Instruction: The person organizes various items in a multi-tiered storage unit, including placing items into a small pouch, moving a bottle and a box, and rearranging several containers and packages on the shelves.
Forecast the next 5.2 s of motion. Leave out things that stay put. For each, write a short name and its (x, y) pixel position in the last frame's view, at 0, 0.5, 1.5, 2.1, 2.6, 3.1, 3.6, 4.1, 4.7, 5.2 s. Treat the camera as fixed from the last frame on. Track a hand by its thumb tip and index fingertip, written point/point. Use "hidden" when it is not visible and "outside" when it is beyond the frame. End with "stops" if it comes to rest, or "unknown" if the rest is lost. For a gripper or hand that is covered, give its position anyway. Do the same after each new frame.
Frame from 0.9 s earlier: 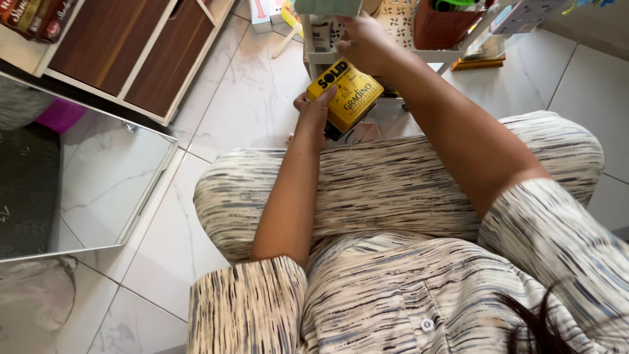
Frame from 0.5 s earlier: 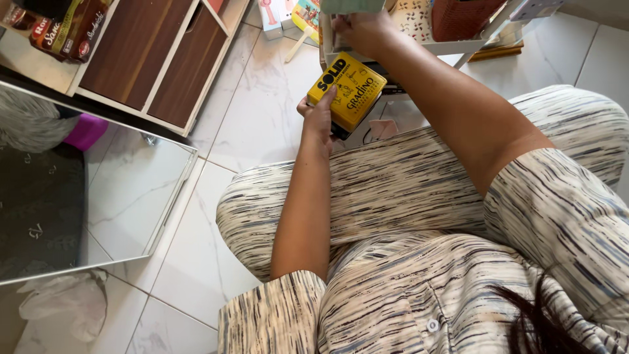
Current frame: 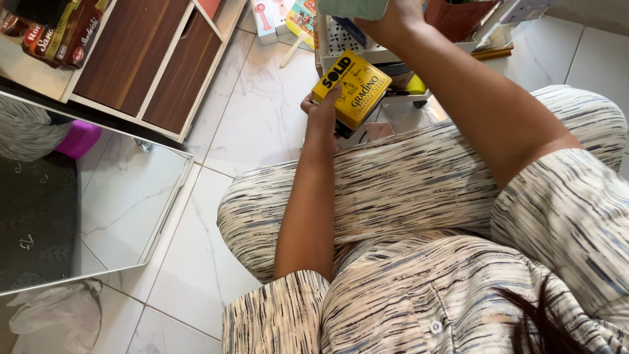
yellow Solid Gradino box: (351, 89) (356, 84) (391, 82) (362, 106) (338, 122) (347, 147) (352, 152) stops
white and blue envelope pack: (349, 29) (419, 45) (406, 146) (409, 64) (368, 93) (354, 113) (353, 121) (363, 120) stops
round tan container: (372, 17) (372, 17) (372, 17) (372, 17) (372, 17) (372, 17) (372, 17) (372, 17) outside (347, 12)
left hand: (339, 85)/(315, 94) (341, 82)/(314, 92) (364, 87)/(347, 85) (337, 77)/(350, 84) (331, 98)/(312, 117) (338, 139)/(333, 147) (337, 146)/(335, 142) (306, 113)/(301, 109) (367, 47)/(355, 29) (350, 39)/(331, 17)
right hand: (358, 12)/(362, 6) (443, 55)/(447, 45) (454, 131)/(442, 129) (462, 72)/(457, 57) (394, 118)/(377, 56) (381, 122)/(371, 103) (378, 132)/(375, 116) (369, 139)/(373, 107) (368, 41)/(371, 10) (355, 47)/(357, 24)

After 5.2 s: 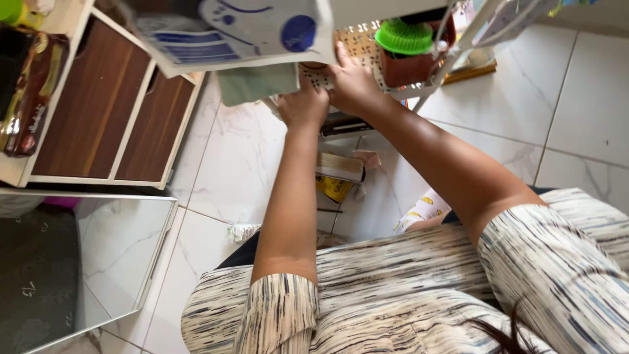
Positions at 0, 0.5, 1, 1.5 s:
round tan container: (314, 63) (304, 68) stops
left hand: (321, 86)/(300, 65) (317, 83)/(284, 61) (310, 112)/(311, 89) (308, 154)/(301, 135)
right hand: (327, 95)/(327, 70) (328, 91)/(316, 68) (332, 102)/(329, 101) (348, 173)/(344, 151)

